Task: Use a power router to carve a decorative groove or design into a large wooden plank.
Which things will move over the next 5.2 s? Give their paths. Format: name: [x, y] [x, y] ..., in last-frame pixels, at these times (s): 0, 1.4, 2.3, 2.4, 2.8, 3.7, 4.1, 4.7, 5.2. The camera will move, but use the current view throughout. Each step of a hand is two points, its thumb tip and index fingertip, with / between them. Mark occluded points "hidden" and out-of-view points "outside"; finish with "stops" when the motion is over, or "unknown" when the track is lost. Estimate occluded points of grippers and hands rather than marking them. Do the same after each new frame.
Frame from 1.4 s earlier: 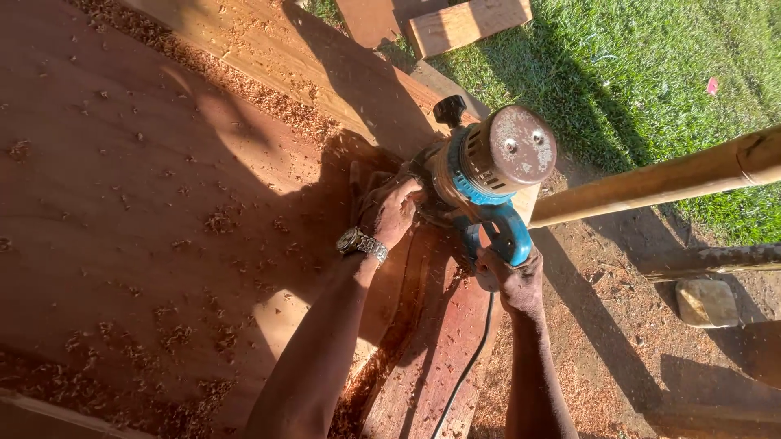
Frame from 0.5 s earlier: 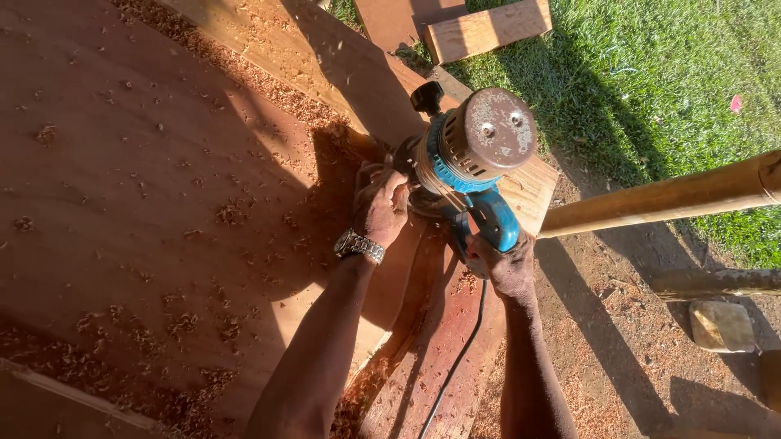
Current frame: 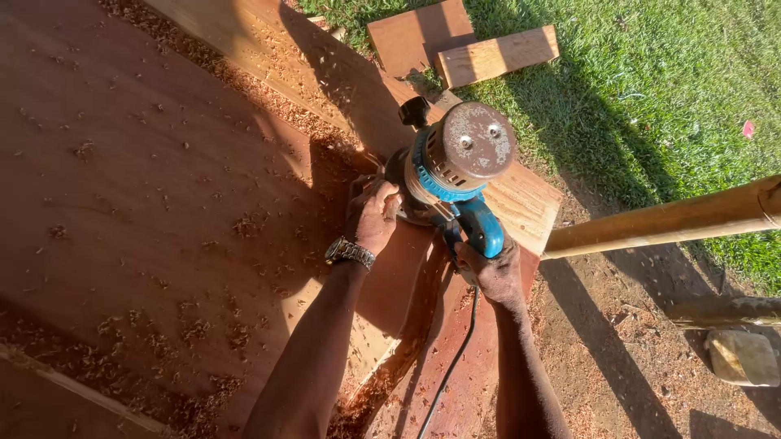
blue and metal power router: [448, 165] [410, 135] [418, 138] [419, 138] [424, 142] [442, 151] [446, 155] [455, 164] [459, 166]
left hand: [396, 200]/[395, 186] [356, 167]/[357, 160] [364, 176]/[359, 165] [363, 179]/[361, 166] [365, 181]/[362, 167] [375, 189]/[372, 170] [380, 194]/[372, 160] [389, 200]/[389, 171] [375, 205]/[391, 174]
right hand: [458, 246]/[465, 216] [425, 213]/[433, 184] [434, 218]/[438, 199] [436, 218]/[439, 198] [443, 223]/[447, 204] [455, 234]/[463, 220] [457, 235]/[466, 221] [467, 243]/[474, 226] [472, 248]/[478, 234]

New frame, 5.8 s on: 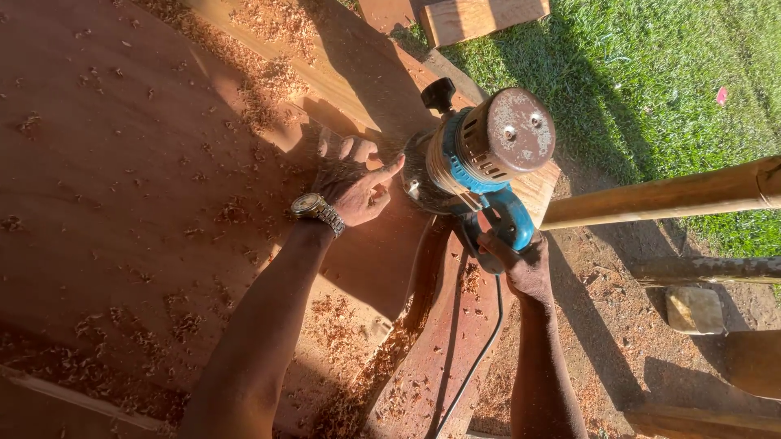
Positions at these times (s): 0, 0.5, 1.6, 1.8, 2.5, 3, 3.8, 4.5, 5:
blue and metal power router: [478, 154] [487, 160] [451, 157] [432, 141] [432, 141] [457, 166] [486, 182] [497, 188] [506, 192]
left hand: [381, 192]/[401, 158] [393, 198]/[407, 159] [397, 201]/[388, 186] [380, 188]/[376, 181] [377, 183]/[375, 177] [394, 214]/[402, 203] [415, 233]/[426, 212] [426, 241]/[435, 214] [431, 243]/[443, 217]
right hand: [487, 239]/[492, 225] [493, 245]/[498, 233] [475, 234]/[476, 221] [462, 218]/[460, 195] [467, 208]/[467, 193] [491, 232]/[493, 217] [512, 251]/[511, 234] [519, 261]/[518, 241] [524, 265]/[527, 255]

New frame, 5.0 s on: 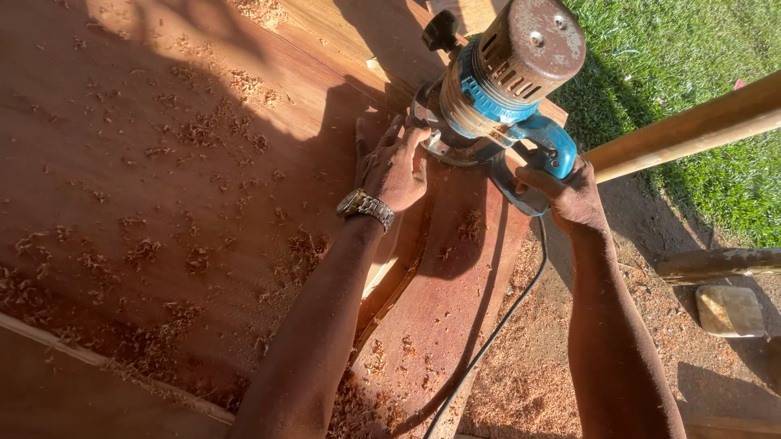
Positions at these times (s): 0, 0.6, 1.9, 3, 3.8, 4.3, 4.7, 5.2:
blue and metal power router: [498, 85] [505, 91] [512, 95] [507, 105] [498, 120] [492, 131] [488, 138] [485, 149]
left hand: [417, 164]/[428, 129] [424, 169]/[433, 133] [428, 175]/[429, 128] [417, 173]/[429, 136] [410, 188]/[419, 147] [404, 196]/[408, 150] [400, 201]/[406, 158] [398, 213]/[408, 173]
right hand: [523, 174]/[527, 164] [526, 181]/[528, 163] [527, 190]/[530, 177] [514, 205]/[521, 176] [507, 229]/[514, 206] [502, 242]/[507, 219] [497, 250]/[505, 224] [493, 265]/[500, 245]

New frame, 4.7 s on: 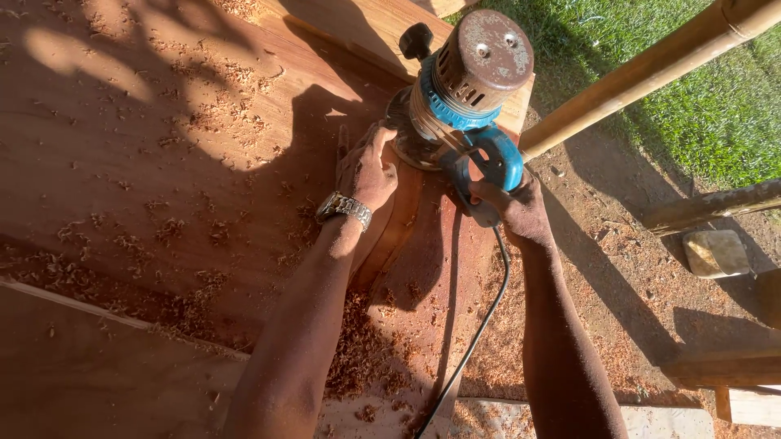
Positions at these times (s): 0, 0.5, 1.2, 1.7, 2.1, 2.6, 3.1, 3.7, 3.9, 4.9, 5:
blue and metal power router: [459, 94] [457, 104] [458, 117] [457, 130] [456, 139] [455, 155] [452, 169] [452, 183] [452, 189] [448, 217] [446, 219]
left hand: [389, 167]/[389, 125] [388, 178]/[392, 138] [387, 189]/[389, 150] [385, 199]/[384, 158] [382, 209]/[383, 171] [380, 223]/[381, 183] [374, 230]/[378, 194] [368, 239]/[378, 208] [365, 244]/[375, 213] [377, 335]/[373, 289] [374, 372]/[372, 318]
right hand: [477, 188]/[482, 166] [475, 200]/[480, 184] [473, 216]/[478, 203] [469, 229]/[478, 199] [470, 242]/[473, 234] [467, 262]/[472, 249] [465, 279]/[471, 266] [458, 296]/[467, 290] [459, 300]/[466, 292] [457, 326]/[468, 309] [456, 328]/[468, 309]

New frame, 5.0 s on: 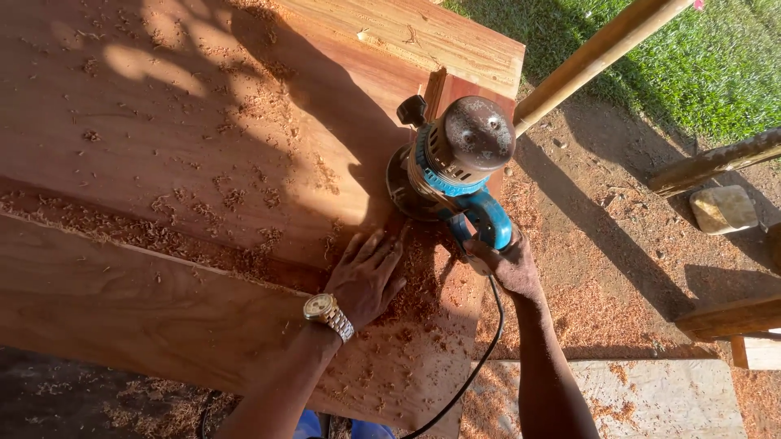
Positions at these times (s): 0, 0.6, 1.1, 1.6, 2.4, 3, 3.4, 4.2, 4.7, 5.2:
blue and metal power router: [454, 159] [454, 163] [455, 163] [454, 173] [446, 181] [439, 194] [435, 199] [427, 215] [424, 227] [419, 237]
left hand: [406, 282]/[401, 243] [434, 362]/[433, 352] [454, 325]/[445, 281] [399, 216]/[384, 187] [387, 212]/[387, 203] [380, 223]/[384, 213] [377, 229]/[381, 218] [372, 244]/[375, 233] [372, 254]/[372, 244] [368, 268]/[370, 251]
right hand: [469, 246]/[478, 232] [468, 252]/[476, 242] [468, 253]/[478, 240] [466, 259]/[470, 250] [457, 267]/[461, 260] [453, 280]/[457, 271] [449, 287]/[455, 280] [443, 305]/[453, 272] [439, 317]/[449, 283] [436, 330]/[449, 288]

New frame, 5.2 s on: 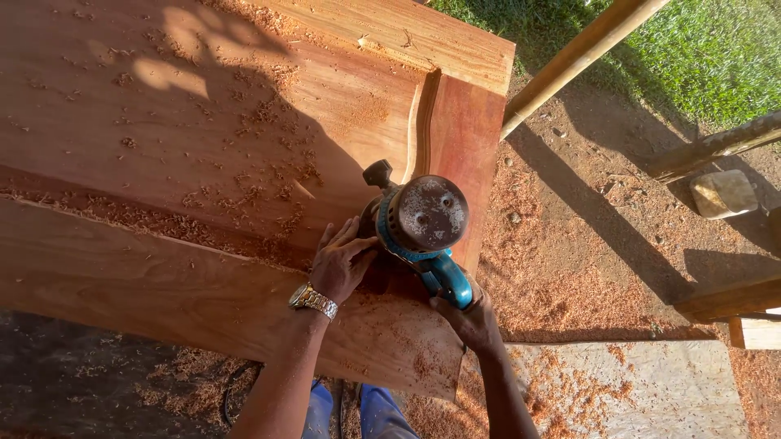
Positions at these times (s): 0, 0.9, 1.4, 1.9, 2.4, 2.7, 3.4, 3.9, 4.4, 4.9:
blue and metal power router: [417, 223] [412, 244] [410, 254] [407, 264] [406, 271] [407, 277] [408, 285] [407, 290] stops
left hand: [374, 251]/[376, 236] [368, 272]/[370, 258] [366, 283]/[366, 271] [366, 288]/[365, 279] [365, 301]/[365, 286] [367, 305]/[364, 293] [366, 318]/[359, 303] [367, 320]/[362, 310] [368, 324]/[363, 312] [366, 321]/[356, 315]
right hand: [434, 302]/[445, 267] [432, 323]/[442, 283] [426, 333]/[437, 293] [425, 342]/[438, 300] [425, 352]/[440, 307] [423, 357]/[437, 314] [425, 365]/[437, 322] stops

